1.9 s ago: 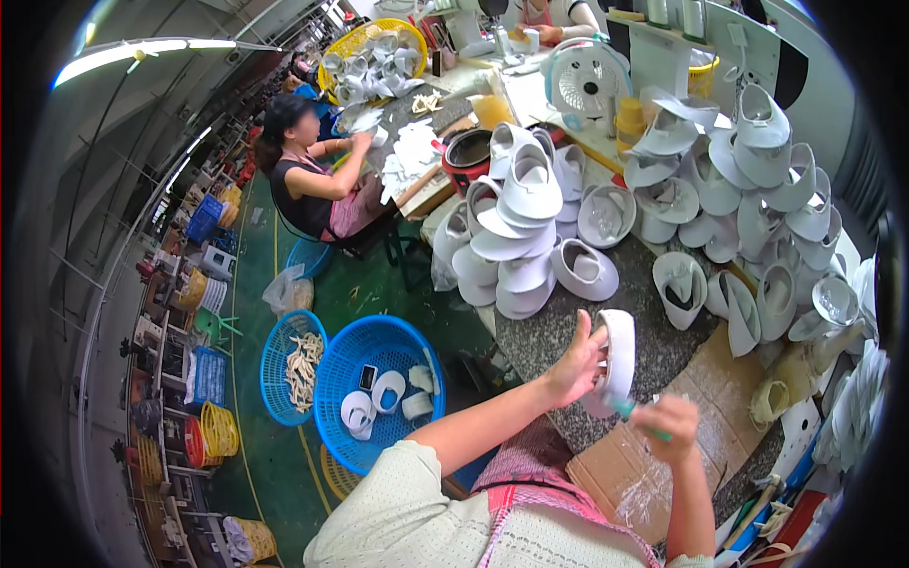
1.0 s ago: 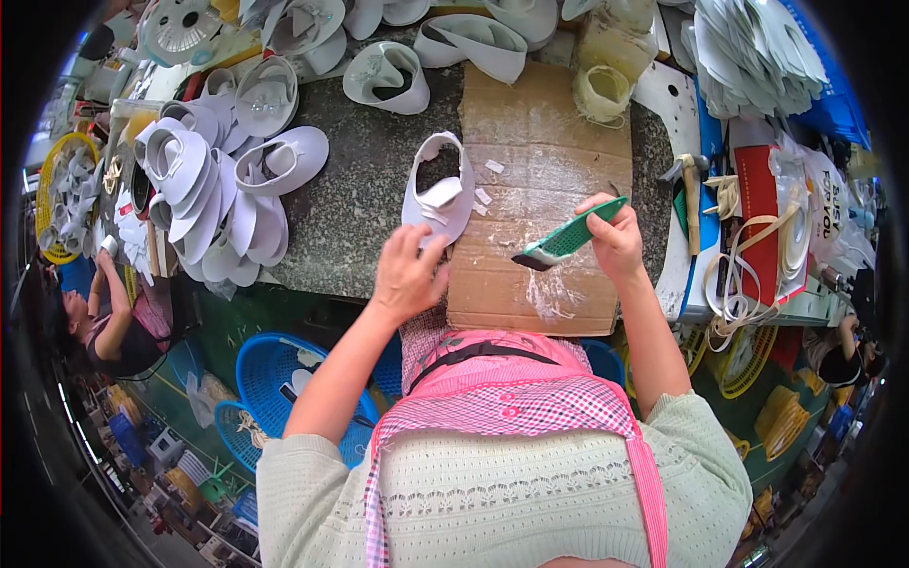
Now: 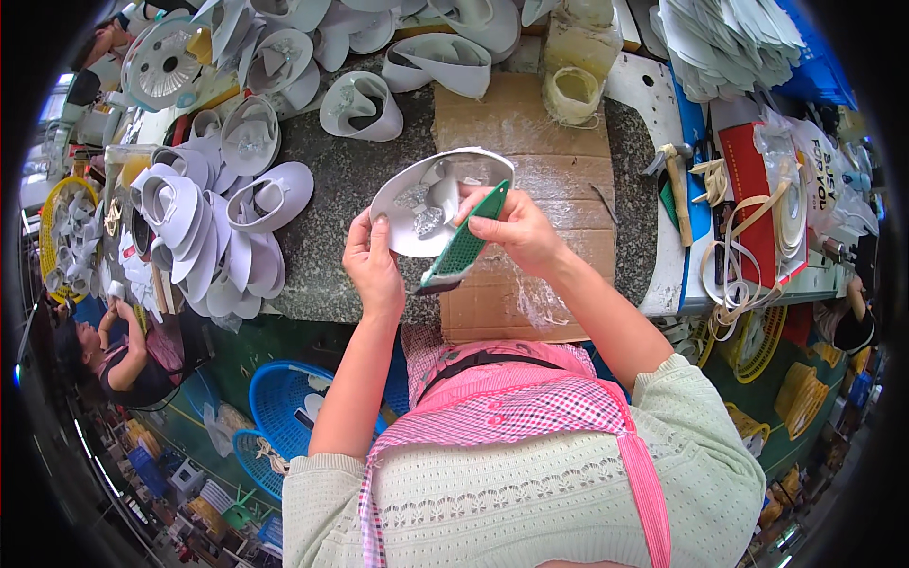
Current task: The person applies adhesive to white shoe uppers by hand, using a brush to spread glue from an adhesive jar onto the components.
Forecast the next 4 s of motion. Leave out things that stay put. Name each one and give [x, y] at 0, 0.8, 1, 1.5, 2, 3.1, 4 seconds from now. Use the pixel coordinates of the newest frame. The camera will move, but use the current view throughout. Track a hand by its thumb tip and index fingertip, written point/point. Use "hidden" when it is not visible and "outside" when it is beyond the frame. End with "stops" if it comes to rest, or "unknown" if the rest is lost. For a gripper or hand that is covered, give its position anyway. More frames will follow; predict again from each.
green glue brush: [466, 241] [610, 98] [599, 86] [528, 172] [481, 176] [441, 236] [400, 213]
white shoe upper: [438, 200] [419, 204] [411, 199] [454, 165] [453, 162] [415, 218] [410, 220]
left hand: [379, 218]/[380, 204] [389, 217]/[375, 209] [384, 209]/[373, 199] [428, 150]/[428, 134] [436, 154]/[440, 138] [398, 254]/[391, 246] [396, 253]/[394, 239]
right hand: [470, 225]/[461, 222] [611, 91]/[609, 79] [603, 81]/[604, 69] [536, 174]/[532, 165] [471, 190]/[462, 182] [449, 243]/[435, 235] [405, 210]/[394, 205]

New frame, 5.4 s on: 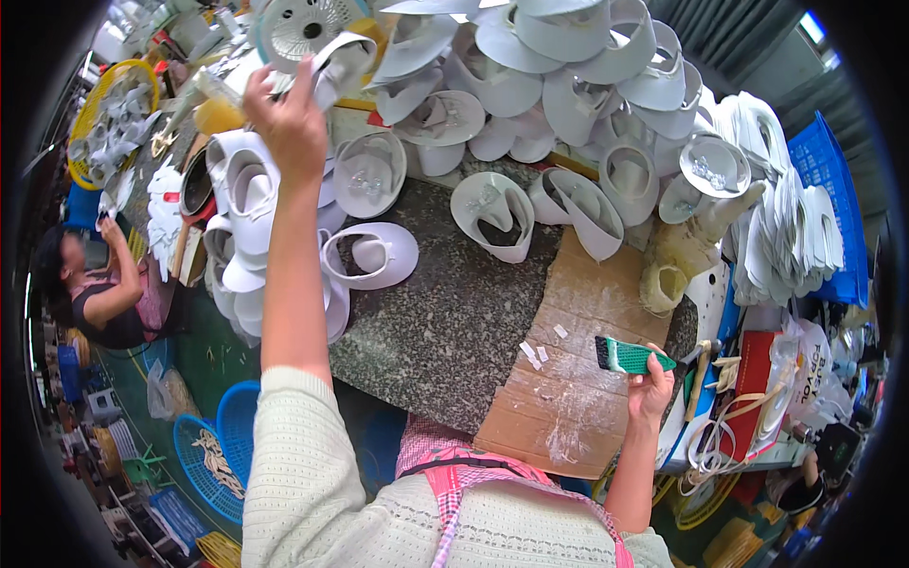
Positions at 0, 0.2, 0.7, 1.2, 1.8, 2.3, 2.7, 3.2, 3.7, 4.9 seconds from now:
green glue brush: [632, 358] [622, 353] [621, 364] [683, 286] [581, 330] [574, 385] [707, 288] [601, 331] [570, 398] [613, 372]
white shoe upper: [338, 68] [438, 129] [511, 188] stops
white shoe upper: [369, 256] [369, 256] [383, 256] [530, 346] [520, 342] [523, 348] [520, 344] [534, 335] [518, 326] [543, 375]
left hand: [299, 94]/[310, 58] [412, 175]/[419, 153] [373, 279]/[380, 245] [480, 366]/[479, 359] [483, 363]/[499, 362] [497, 381]/[502, 370] [528, 368]/[516, 336] [493, 324]/[536, 317] [445, 307]/[513, 293] [540, 403]/[547, 367]
right hand: [652, 355]/[651, 343] [645, 350]/[644, 339] [640, 360]/[638, 348] [691, 281]/[695, 275] [583, 333]/[583, 325] [584, 372]/[583, 365] [709, 290]/[708, 284] [609, 333]/[607, 323] [592, 379]/[590, 372] [627, 362]/[630, 352]

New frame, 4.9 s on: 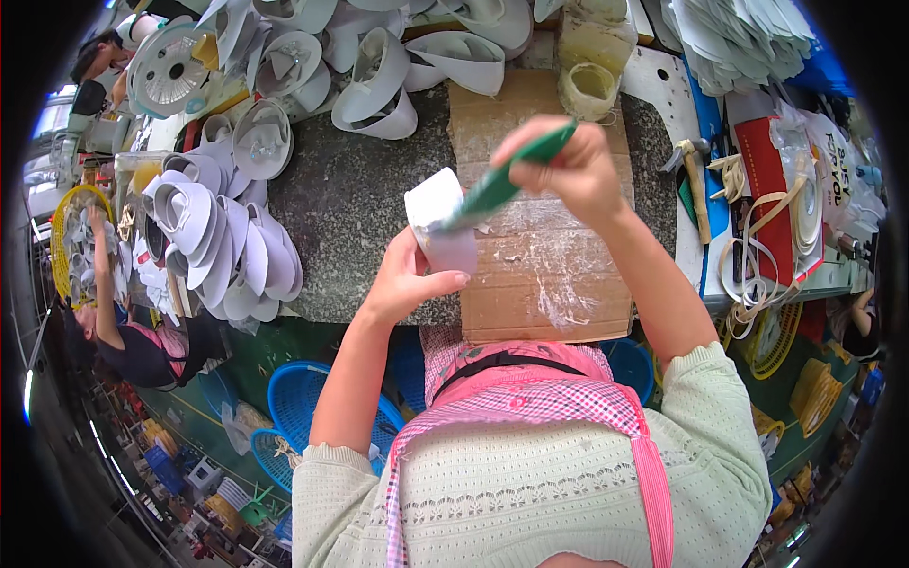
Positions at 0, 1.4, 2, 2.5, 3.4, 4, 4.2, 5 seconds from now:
green glue brush: [500, 182] [522, 194] [502, 253] [608, 96] [484, 247] [484, 250] [519, 219] [535, 221]
white shoe upper: [442, 223] [454, 213] [442, 204] [420, 186] [469, 197] [465, 216] [460, 216] [511, 214]
left hand: [460, 257]/[460, 217] [447, 190]/[467, 202] [426, 170]/[451, 180] [403, 240]/[408, 214] [434, 201]/[429, 201] [438, 222]/[423, 217] [428, 217]/[416, 206] [493, 215]/[498, 198]
right hand: [514, 164]/[507, 149] [522, 194]/[519, 185] [511, 249]/[501, 243] [610, 89]/[610, 79] [495, 228]/[490, 221] [494, 221]/[482, 217] [534, 205]/[526, 199] [532, 224]/[523, 216]

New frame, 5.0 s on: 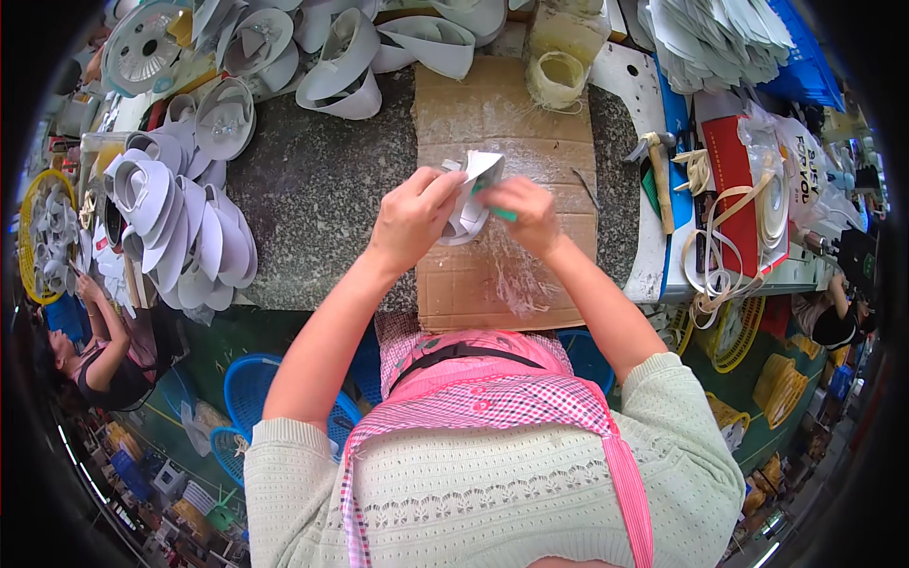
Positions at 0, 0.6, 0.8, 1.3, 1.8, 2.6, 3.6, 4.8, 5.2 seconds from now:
green glue brush: [494, 204] [463, 243] [444, 261] [419, 267] [416, 207] [483, 178] [540, 196] [503, 212] [547, 166]
white shoe upper: [470, 196] [416, 229] [415, 228] [412, 228] [412, 227] [452, 162] [316, 62] stops
white shoe upper: [224, 119] [224, 119] [224, 119] [224, 119] [224, 119] [224, 119] [224, 119] [299, 114] [294, 131]
left hand: [452, 195]/[458, 178] [388, 252]/[381, 247] [386, 245]/[382, 240] [384, 245]/[383, 241] [390, 234]/[390, 229] [434, 148]/[435, 136] [266, 118]/[251, 95] [311, 139]/[290, 135] [296, 167]/[293, 151]
right hand: [491, 207]/[483, 198] [462, 259]/[451, 250] [446, 261]/[432, 255] [431, 269]/[415, 267] [427, 203]/[409, 196] [490, 169]/[488, 164] [555, 185]/[554, 188] [516, 197]/[517, 198] [559, 158]/[561, 156]

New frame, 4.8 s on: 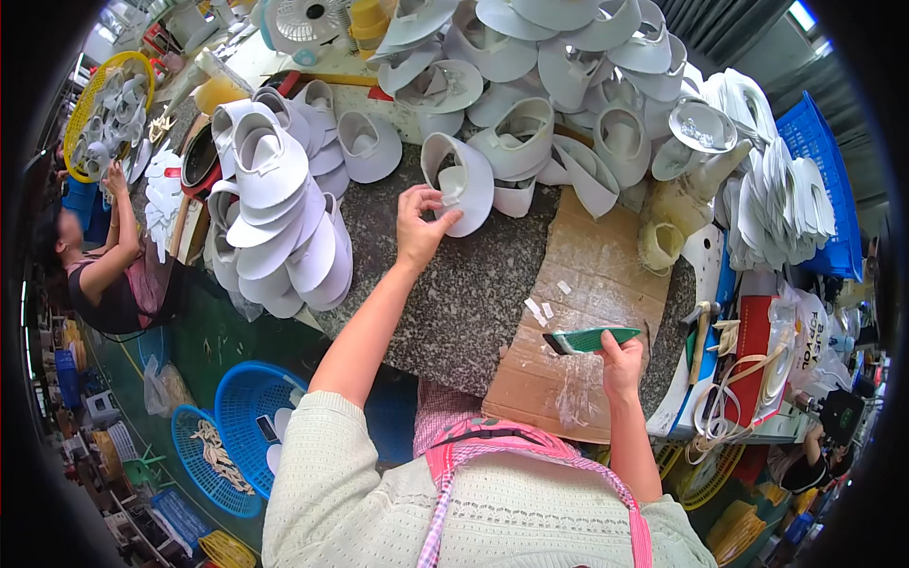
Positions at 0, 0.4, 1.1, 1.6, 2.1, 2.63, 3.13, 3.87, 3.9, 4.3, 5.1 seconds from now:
green glue brush: [589, 341] [632, 314] [680, 243] [657, 302] [583, 326] [595, 336] [703, 249] [585, 315] [590, 303] [605, 316] [705, 270]
white shoe upper: [457, 183] [445, 196] [492, 295] [520, 322] [544, 322] [546, 317] [526, 295] [522, 302] [530, 305] [535, 284] [524, 272]
left hand: [455, 211]/[436, 196] [429, 228]/[432, 213] [503, 313]/[490, 295] [507, 356]/[521, 339] [529, 352]/[541, 343] [511, 342]/[521, 337] [529, 331]/[522, 313] [523, 331]/[522, 296] [525, 324]/[527, 293] [506, 255]/[526, 257] [521, 307]/[528, 290]
right hand: [604, 333]/[603, 333] [644, 311]/[644, 310] [685, 248]/[686, 244] [666, 298]/[664, 297] [587, 327]/[587, 323] [596, 333]/[596, 332] [711, 242]/[707, 249] [584, 318]/[583, 318] [590, 304]/[590, 303] [596, 323]/[600, 316] [709, 263]/[706, 269]

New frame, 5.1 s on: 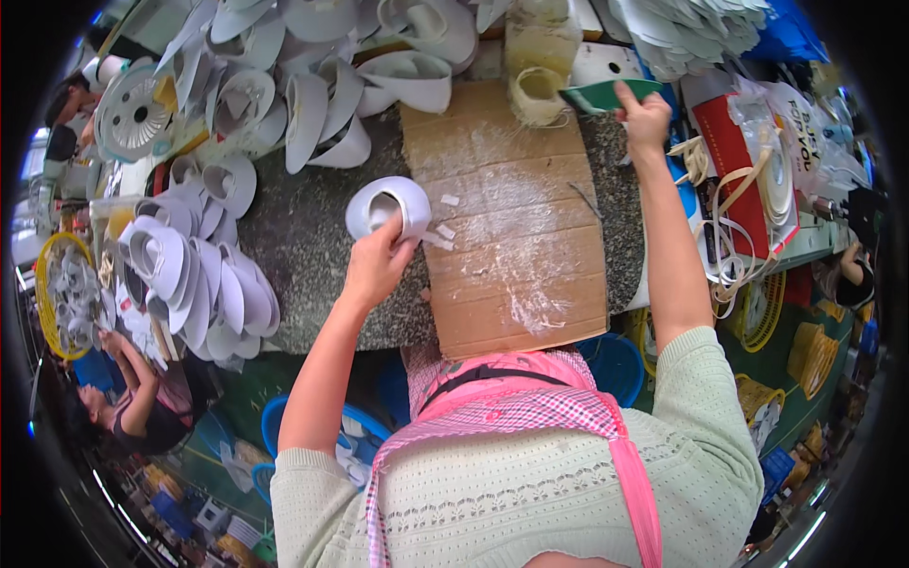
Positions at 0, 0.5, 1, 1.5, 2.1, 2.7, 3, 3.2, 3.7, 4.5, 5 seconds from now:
green glue brush: [611, 95] [479, 202] [440, 209] [467, 262] [525, 164] [597, 104] [523, 225] [452, 252] [450, 253] [483, 226] [455, 264]
white shoe upper: [388, 210] [410, 254] [387, 231] [375, 234] [394, 209] [395, 193] [417, 215] [416, 220] [418, 223] [458, 213] [430, 238]
left hand: [411, 242]/[411, 222] [299, 243]/[412, 218] [262, 234]/[378, 186] [264, 220]/[354, 186] [373, 180]/[373, 183] [361, 209]/[357, 201] [375, 220]/[372, 218] [376, 228]/[375, 228] [385, 233]/[380, 231] [431, 215]/[427, 209] [399, 260]/[404, 269]
right hand: [610, 84]/[612, 93] [480, 194]/[474, 186] [448, 225]/[442, 219] [464, 259]/[457, 251] [535, 156]/[536, 154] [604, 91]/[605, 90] [530, 196]/[516, 190] [446, 234]/[438, 232] [451, 236]/[439, 235] [494, 213]/[488, 207] [460, 263]/[455, 257]

